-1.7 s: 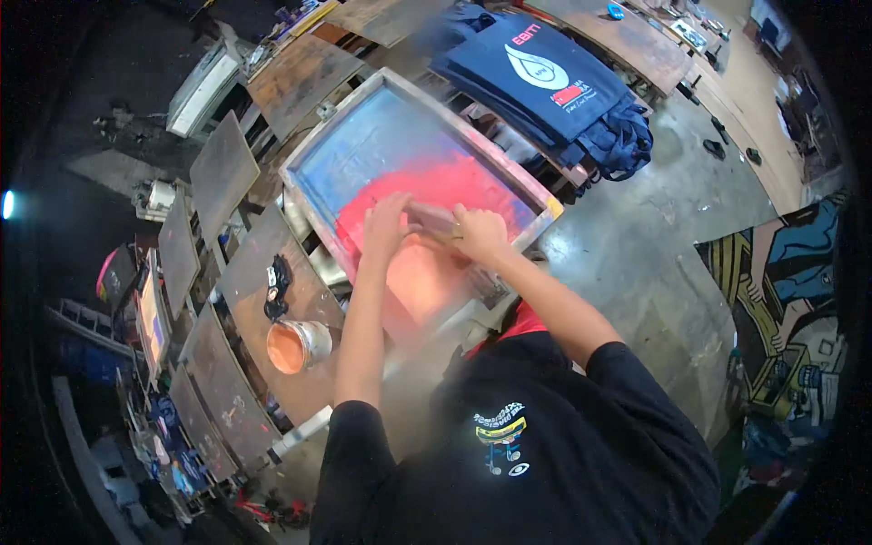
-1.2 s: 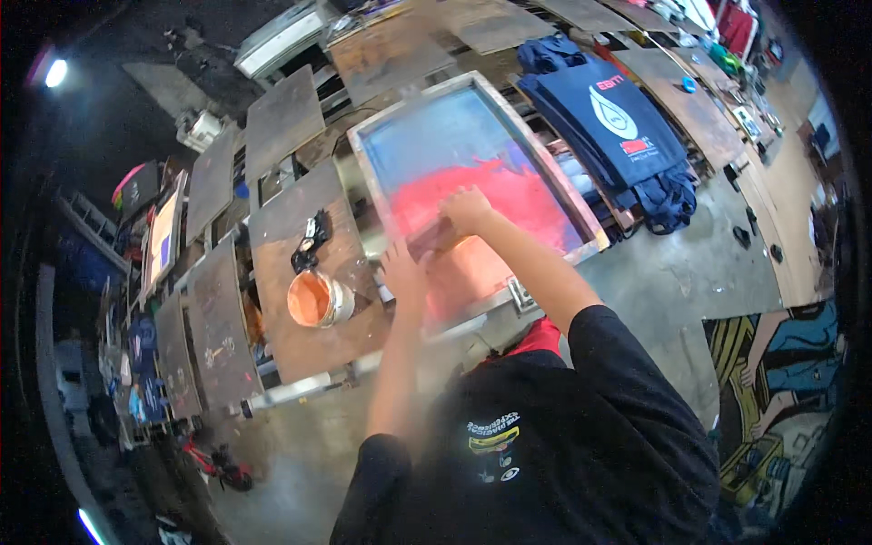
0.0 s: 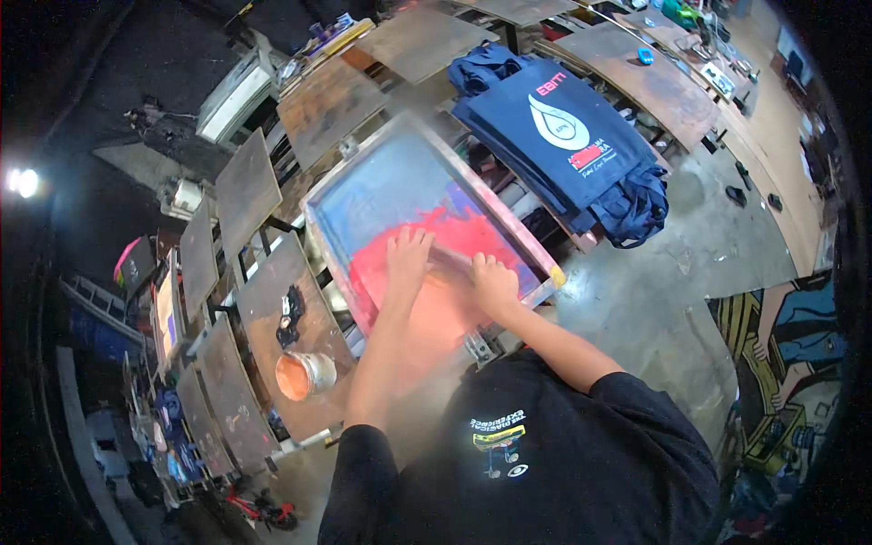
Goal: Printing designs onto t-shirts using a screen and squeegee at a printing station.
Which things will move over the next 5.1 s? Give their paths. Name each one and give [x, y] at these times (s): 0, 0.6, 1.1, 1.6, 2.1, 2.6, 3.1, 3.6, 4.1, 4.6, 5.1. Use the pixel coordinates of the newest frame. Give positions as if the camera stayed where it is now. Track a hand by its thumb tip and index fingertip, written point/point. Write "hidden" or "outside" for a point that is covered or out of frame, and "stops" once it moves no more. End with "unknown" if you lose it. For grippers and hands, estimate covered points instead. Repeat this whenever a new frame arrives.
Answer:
wooden-handled squeegee: [451, 263] [392, 294] [394, 292] [411, 269] [379, 303] [387, 294] [457, 256] [410, 283] [483, 260] [423, 279] [455, 307]
left hand: [429, 265]/[430, 235] [389, 305]/[364, 287] [389, 305]/[364, 285] [398, 278]/[385, 248] [383, 318]/[355, 309] [382, 306]/[356, 294] [441, 264]/[433, 231] [401, 294]/[385, 267] [463, 265]/[461, 233] [411, 286]/[405, 255] [451, 326]/[425, 306]
right hand: [478, 276]/[481, 265] [416, 285]/[415, 269] [420, 292]/[420, 272] [433, 278]/[439, 262] [402, 290]/[390, 272] [410, 289]/[401, 267] [473, 271]/[487, 252] [428, 291]/[440, 273] [498, 281]/[511, 264] [440, 298]/[458, 278] [480, 307]/[473, 278]

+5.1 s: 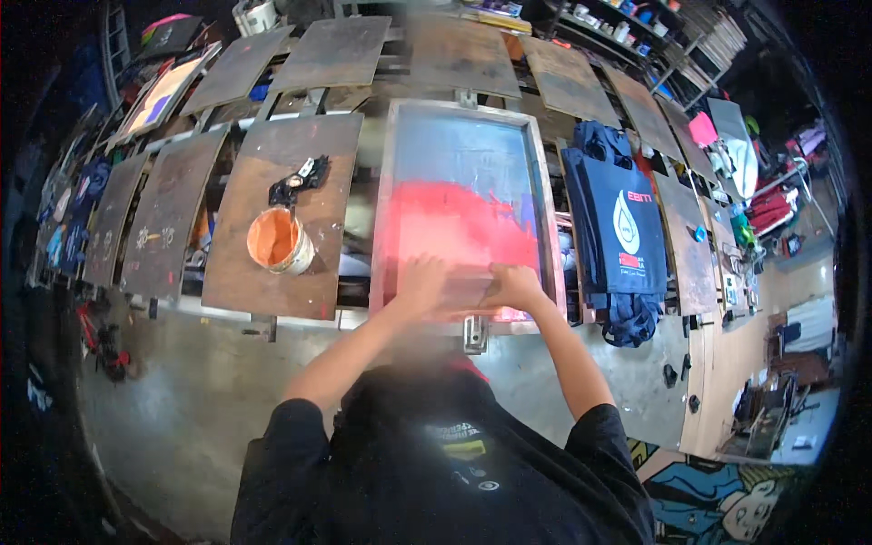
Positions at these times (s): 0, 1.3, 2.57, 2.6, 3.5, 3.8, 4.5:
wooden-handled squeegee: [466, 287] [400, 287] [441, 250] [445, 250] [480, 261] [460, 238] [409, 248]
left hand: [450, 300]/[442, 267] [387, 298]/[378, 271] [422, 249]/[434, 219] [425, 249]/[439, 219] [465, 247]/[487, 233] [443, 240]/[457, 211] [407, 261]/[385, 235]
right hand: [485, 303]/[496, 276] [433, 290]/[436, 270] [442, 279]/[468, 265] [443, 279]/[470, 267] [485, 291]/[490, 289] [470, 261]/[485, 254] [437, 260]/[435, 230]

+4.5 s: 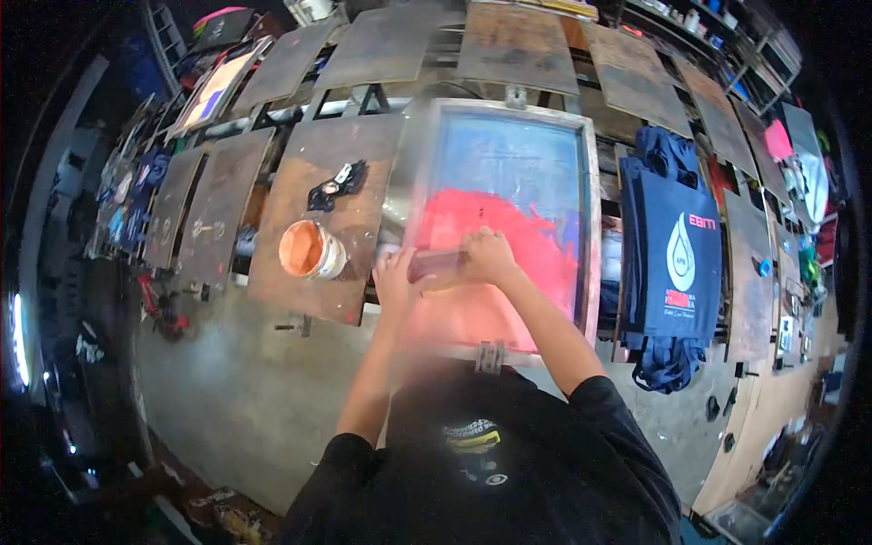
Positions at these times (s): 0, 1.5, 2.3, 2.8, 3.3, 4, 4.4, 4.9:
wooden-handled squeegee: [437, 264] [444, 266] [456, 298] [444, 287] [448, 312] [486, 277] [504, 255] [444, 246]
left hand: [433, 278]/[412, 250] [438, 277]/[419, 247] [447, 306]/[432, 271] [425, 290]/[419, 271] [433, 318]/[421, 295] [473, 263]/[486, 243] [488, 250]/[511, 224] [438, 257]/[427, 224]
right hand: [466, 277]/[468, 246] [470, 286]/[479, 258] [476, 309]/[489, 285] [470, 294]/[475, 292] [466, 325]/[482, 308] [491, 303]/[504, 298] [499, 288]/[520, 280] [468, 261]/[476, 240]

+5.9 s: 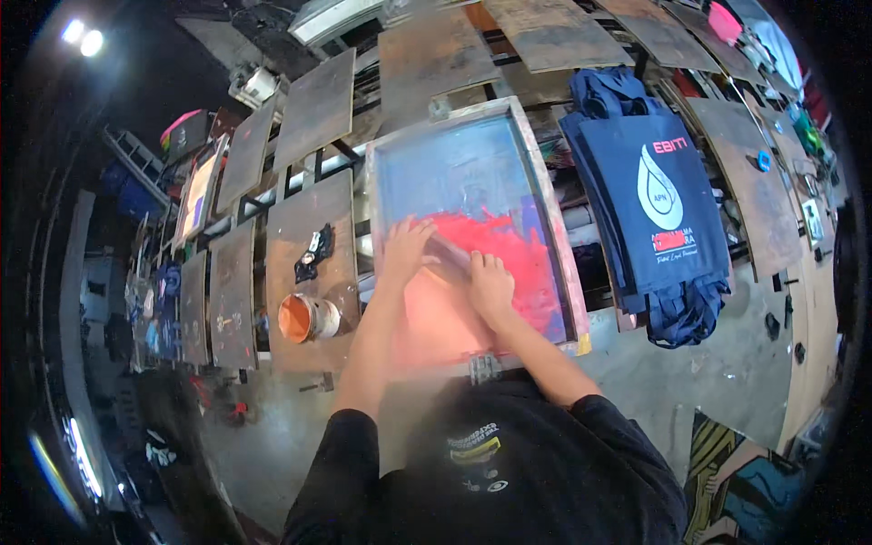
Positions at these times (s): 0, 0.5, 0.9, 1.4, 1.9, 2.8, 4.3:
wooden-handled squeegee: [448, 256] [406, 286] [411, 310] [487, 272] [427, 269] [480, 267] [426, 317]
left hand: [435, 264]/[432, 226] [407, 298]/[381, 279] [409, 325]/[381, 311] [469, 268]/[475, 237] [422, 281]/[400, 251] [469, 276]/[448, 250] [414, 322]/[401, 302]
right hand: [463, 279]/[476, 259] [432, 284]/[427, 264] [438, 309]/[426, 289] [497, 299]/[513, 283] [444, 279]/[457, 255] [496, 280]/[505, 248] [447, 321]/[454, 312]

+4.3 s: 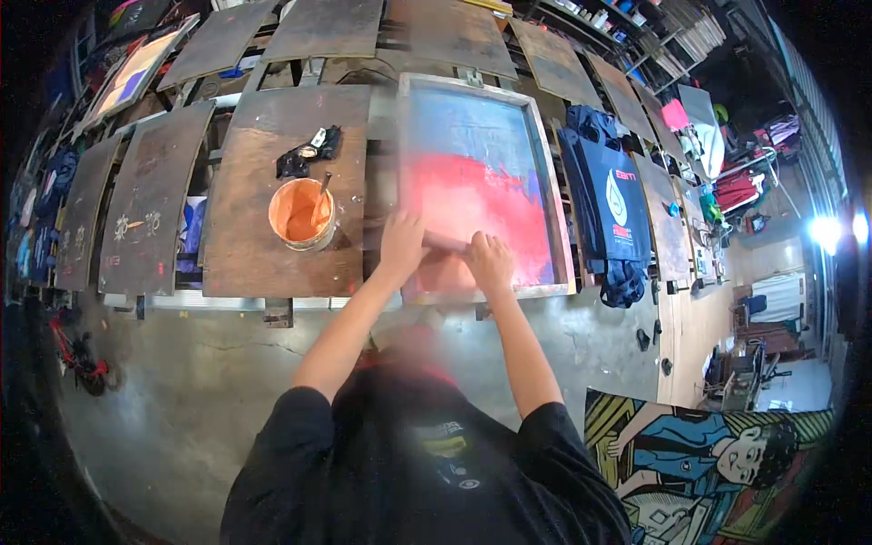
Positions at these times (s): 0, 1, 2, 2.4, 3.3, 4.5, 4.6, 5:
wooden-handled squeegee: [446, 244] [436, 229] [436, 235] [472, 264] [449, 229] [439, 203] [440, 213] [446, 273]
left hand: [429, 247]/[424, 222] [423, 245]/[413, 231] [431, 258]/[421, 253] [457, 287]/[447, 281] [431, 244]/[423, 219] [422, 208]/[416, 201] [415, 215]/[412, 209] [421, 284]/[421, 267]
right hand: [463, 251]/[477, 242] [459, 233]/[462, 220] [453, 211]/[449, 210] [487, 242]/[485, 240] [469, 235]/[474, 219] [464, 206]/[467, 203] [464, 210]/[466, 209] [473, 257]/[472, 253]

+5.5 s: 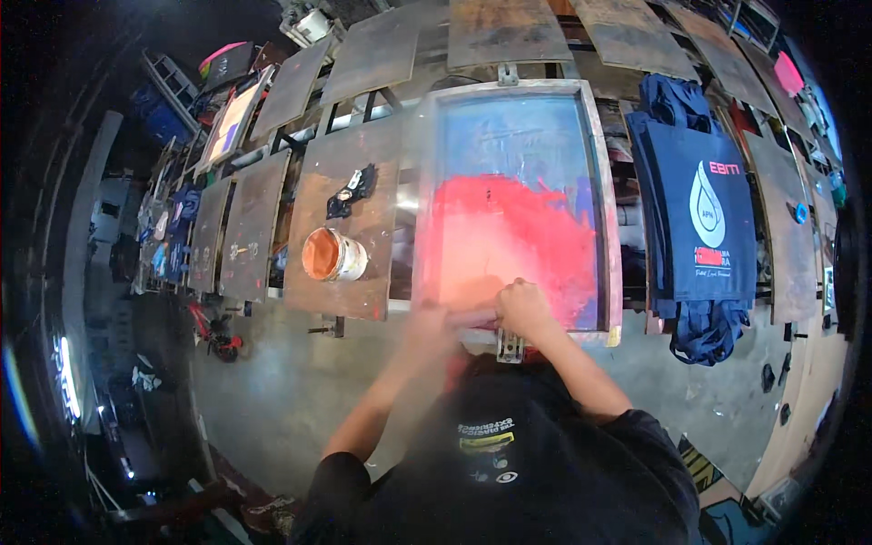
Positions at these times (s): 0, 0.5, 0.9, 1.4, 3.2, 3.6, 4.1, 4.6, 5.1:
wooden-handled squeegee: [471, 319] [466, 296] [457, 262] [457, 214] [471, 311] [473, 307] [471, 293] [464, 299] [450, 291]
left hand: [452, 331]/[455, 314] [452, 309]/[444, 288] [452, 278]/[432, 255] [452, 234]/[434, 212] [453, 309]/[442, 298] [455, 313]/[442, 298] [458, 306]/[443, 291] [446, 309]/[440, 289] [440, 304]/[420, 292]
right hand: [502, 316]/[511, 309] [497, 301]/[497, 284] [486, 267]/[485, 251] [486, 225]/[489, 211] [496, 299]/[498, 298] [498, 315]/[507, 298] [494, 301]/[502, 280] [482, 315]/[498, 295] [476, 287]/[474, 268]

